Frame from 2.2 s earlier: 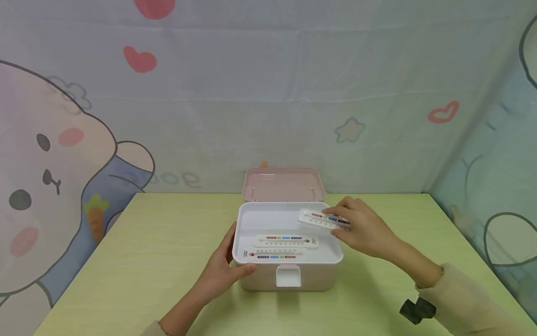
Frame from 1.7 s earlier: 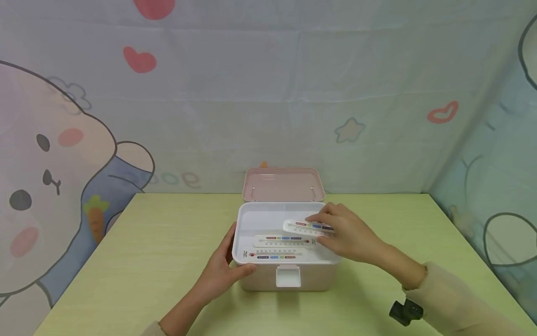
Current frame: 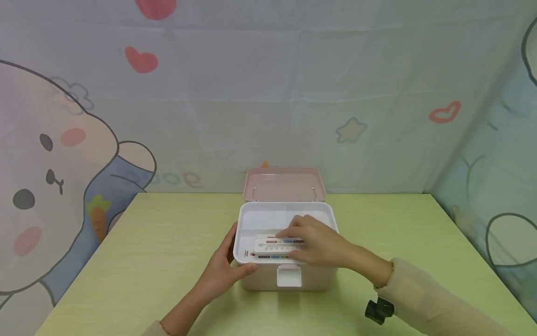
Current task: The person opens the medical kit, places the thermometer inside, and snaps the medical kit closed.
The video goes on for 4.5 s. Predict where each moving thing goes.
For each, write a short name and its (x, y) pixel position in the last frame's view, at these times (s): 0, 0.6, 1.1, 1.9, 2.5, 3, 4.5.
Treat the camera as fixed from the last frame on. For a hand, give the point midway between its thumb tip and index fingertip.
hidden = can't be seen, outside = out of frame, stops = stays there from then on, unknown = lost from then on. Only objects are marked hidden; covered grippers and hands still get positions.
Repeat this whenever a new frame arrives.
left hand: (247, 237) (247, 237) (247, 237) (246, 238) (241, 230) (235, 215) (236, 195)
right hand: (281, 241) (279, 241) (279, 237) (294, 227) (310, 210) (321, 199) (327, 193)

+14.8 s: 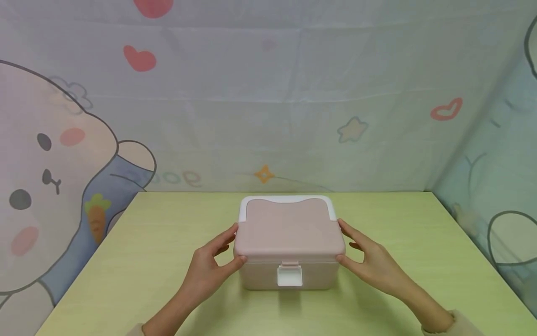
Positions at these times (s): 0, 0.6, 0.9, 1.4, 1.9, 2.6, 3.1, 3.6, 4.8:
left hand: (243, 236) (243, 236) (243, 237) (239, 240) (238, 249) (258, 268) (272, 276) (278, 277) (280, 270)

